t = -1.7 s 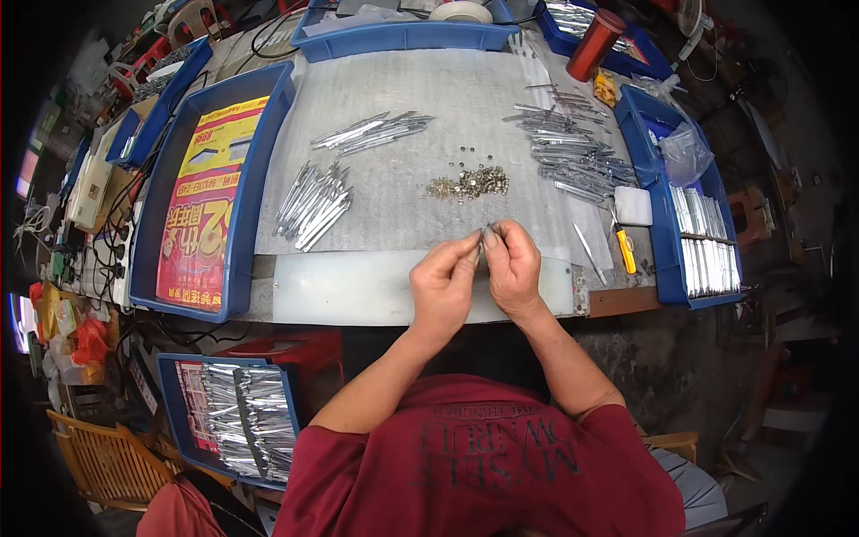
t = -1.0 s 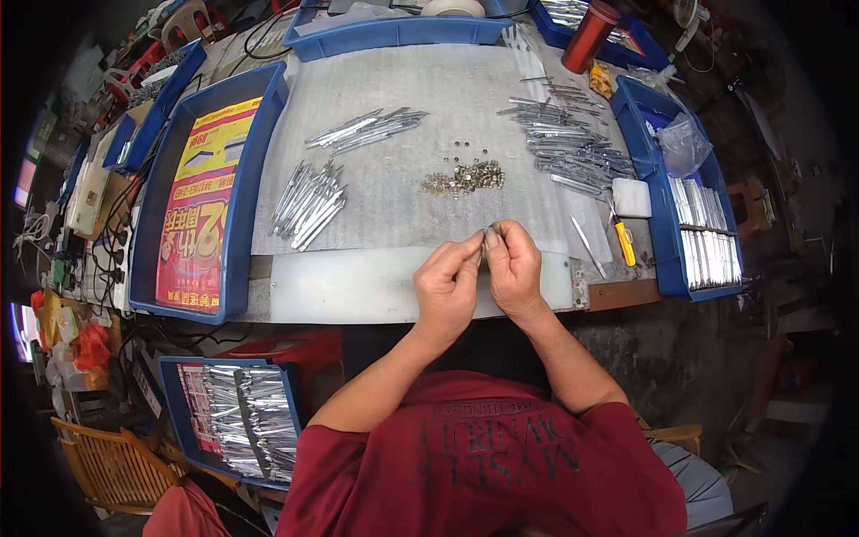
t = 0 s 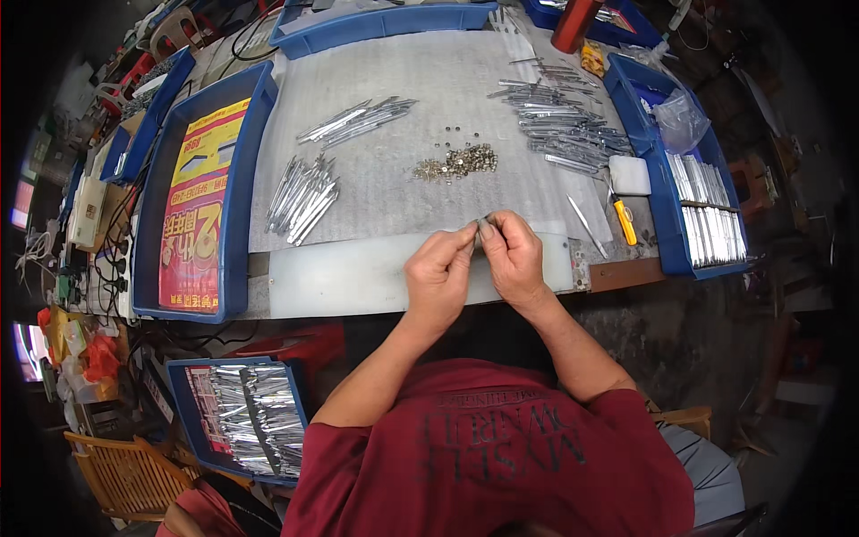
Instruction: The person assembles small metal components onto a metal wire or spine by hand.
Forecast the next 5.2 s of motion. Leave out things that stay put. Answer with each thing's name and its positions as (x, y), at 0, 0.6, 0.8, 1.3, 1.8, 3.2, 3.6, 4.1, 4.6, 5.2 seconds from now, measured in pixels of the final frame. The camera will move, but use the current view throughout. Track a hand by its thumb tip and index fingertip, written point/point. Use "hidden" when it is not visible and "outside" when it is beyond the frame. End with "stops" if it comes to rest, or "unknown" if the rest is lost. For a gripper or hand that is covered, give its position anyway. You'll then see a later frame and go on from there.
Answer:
slim silver metal strip: (476, 235) (455, 262) (456, 262) (457, 260) hidden hidden hidden hidden hidden hidden
slim silver metal strip: hidden hidden hidden hidden hidden (350, 128) (408, 196) (455, 247) (435, 233) (437, 232)
left hand: (468, 241)/(472, 224) (434, 291)/(451, 267) (480, 272)/(499, 251) (435, 288)/(458, 266) (445, 244)/(463, 223) (346, 146)/(344, 141) (393, 204)/(394, 194) (453, 255)/(454, 243) (431, 242)/(430, 234) (432, 243)/(430, 235)
right hand: (486, 225)/(489, 223) (536, 224)/(530, 224) (538, 226)/(531, 225) (539, 224)/(530, 222) (545, 223)/(537, 220) (540, 225)/(533, 222) (524, 227)/(520, 221) (471, 231)/(467, 224) (457, 195)/(441, 184) (467, 188)/(468, 182)

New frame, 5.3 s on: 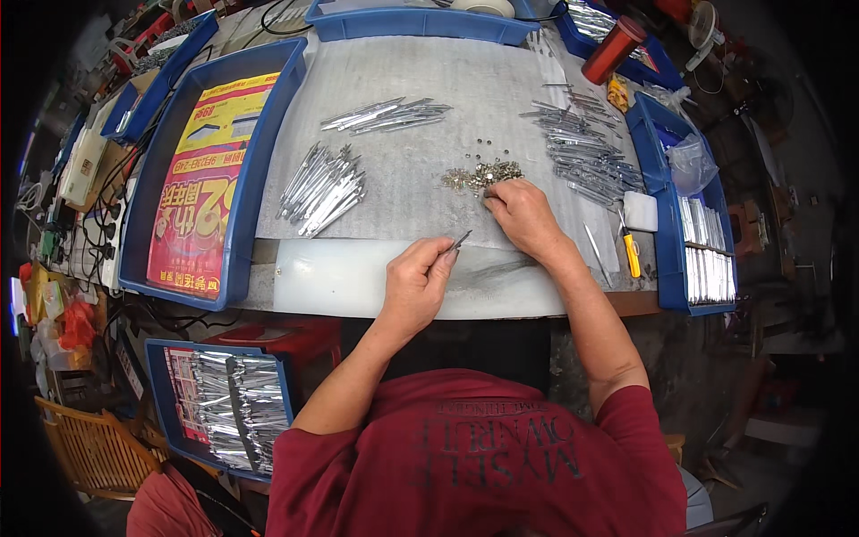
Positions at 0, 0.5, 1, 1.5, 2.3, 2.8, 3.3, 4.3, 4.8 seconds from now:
slim silver metal strip: (458, 242) (457, 241) (454, 229) (475, 224) (479, 228) (454, 227) (459, 228) (457, 232) (470, 241)
small metal fitting: (485, 197) (488, 199) (491, 202) (483, 227) (488, 232) (484, 249) hidden hidden (484, 248)
left hand: (453, 252)/(451, 243) (451, 252)/(449, 243) (451, 243)/(448, 233) (475, 234)/(474, 216) (471, 237)/(473, 220) (448, 238)/(448, 221) (452, 242)/(452, 225) (451, 246)/(451, 230) (465, 252)/(463, 238)
right hand: (490, 200)/(493, 197) (487, 197)/(487, 198) (493, 202)/(493, 211) (485, 227)/(477, 232) (492, 236)/(485, 235) (489, 252)/(493, 249) (489, 252)/(490, 251) (495, 250)/(494, 247) (489, 254)/(489, 253)

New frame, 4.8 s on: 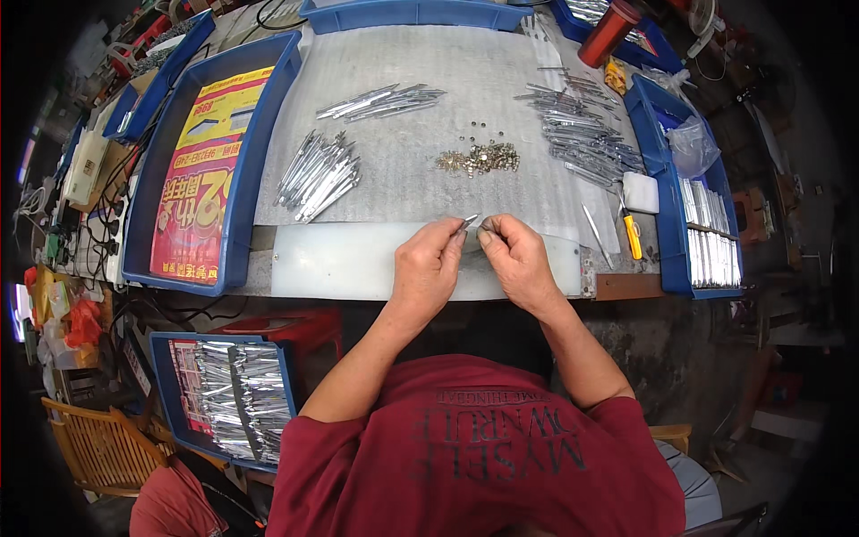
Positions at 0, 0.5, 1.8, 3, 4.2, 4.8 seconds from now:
slim silver metal strip: (466, 223) (472, 227) (470, 226) (449, 217) stops
right hand: (485, 235)/(485, 234) (484, 231)/(485, 230) (482, 215)/(482, 226) (480, 177)/(484, 177) (490, 195)/(493, 190) (494, 195)/(491, 196)

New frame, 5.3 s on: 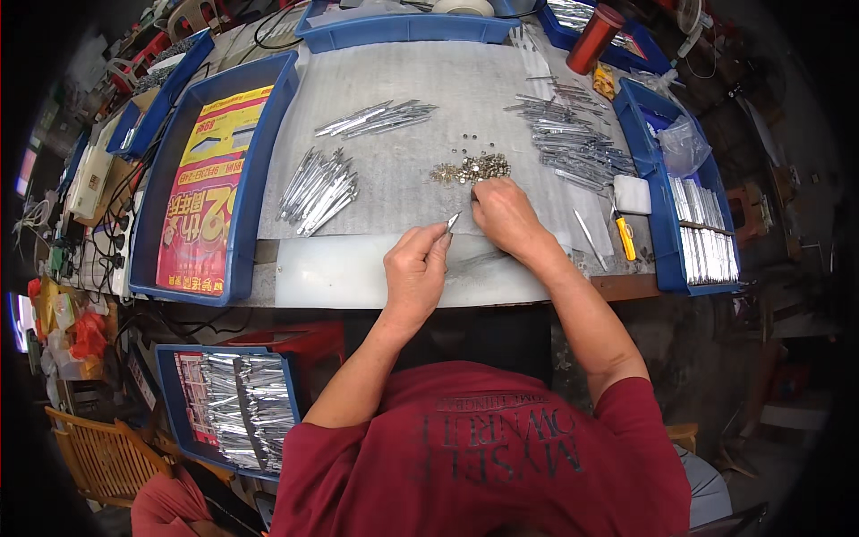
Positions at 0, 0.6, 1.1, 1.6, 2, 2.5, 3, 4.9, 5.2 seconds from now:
slim silver metal strip: (450, 224) (461, 218) (466, 226) (469, 224) (471, 223) (470, 223) (470, 222) (460, 202) (437, 201)
left hand: (447, 238)/(446, 227) (453, 236)/(458, 219) (458, 237)/(464, 221) (460, 235)/(465, 219) (461, 235)/(467, 220) (463, 235)/(467, 220) (462, 235)/(467, 217) (459, 210)/(463, 196) (434, 210)/(439, 197)
right hand: (483, 201)/(484, 201) (479, 220)/(471, 220) (476, 221)/(469, 224) (482, 217)/(466, 224) (482, 213)/(468, 225) (482, 214)/(468, 221) (477, 224)/(463, 222) (496, 186)/(483, 199) (509, 175)/(501, 190)

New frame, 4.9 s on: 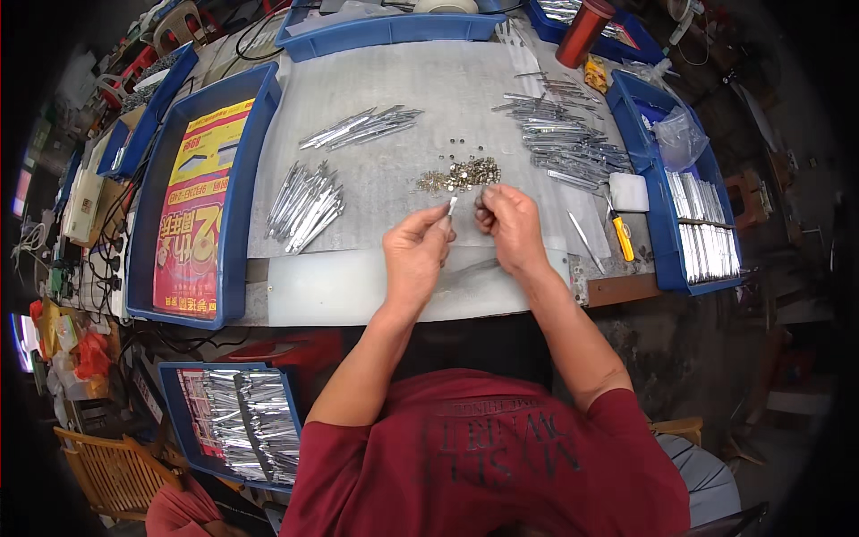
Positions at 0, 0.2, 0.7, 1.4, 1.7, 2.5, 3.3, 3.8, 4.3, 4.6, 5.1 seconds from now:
slim silver metal strip: (450, 211) (426, 211) (431, 218) (438, 220) (438, 221) (446, 221) (452, 217) (472, 222) stops
left hand: (449, 219)/(453, 205) (424, 220)/(428, 206) (428, 229)/(431, 214) (435, 232)/(439, 217) (436, 232)/(438, 217) (443, 234)/(445, 218) (446, 231)/(453, 216) (466, 229)/(471, 212) stops
right hand: (486, 192)/(473, 206) (500, 180)/(492, 195) (505, 213)/(507, 212) (504, 205)/(507, 204) (507, 202)/(509, 197) (506, 205)/(503, 203) (489, 206)/(491, 209) (486, 213)/(480, 214) (484, 211)/(471, 214) (479, 208)/(468, 219) (487, 199)/(477, 214)

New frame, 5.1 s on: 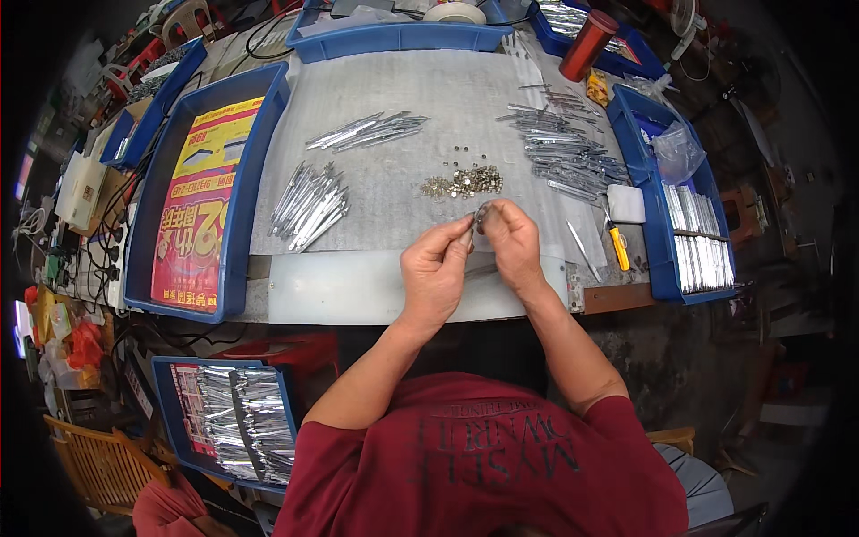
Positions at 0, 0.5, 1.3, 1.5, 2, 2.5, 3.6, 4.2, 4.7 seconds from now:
slim silver metal strip: (474, 224) (472, 224) (474, 233) (476, 237) (481, 242) (485, 249) (451, 278) hidden hidden
left hand: (468, 236)/(472, 218) (469, 238)/(472, 219) (468, 242)/(472, 225) (470, 246)/(474, 230) (476, 252)/(482, 236) (479, 255)/(486, 240) (430, 302)/(449, 282) (471, 292)/(489, 274) (498, 283)/(505, 272)
right hand: (488, 205)/(477, 219) (486, 207)/(478, 210) (479, 225)/(485, 226) (481, 226)/(484, 230) (489, 232)/(489, 237) (494, 240)/(494, 245) (524, 257)/(523, 263) (538, 255)/(529, 263) (540, 255)/(532, 259)

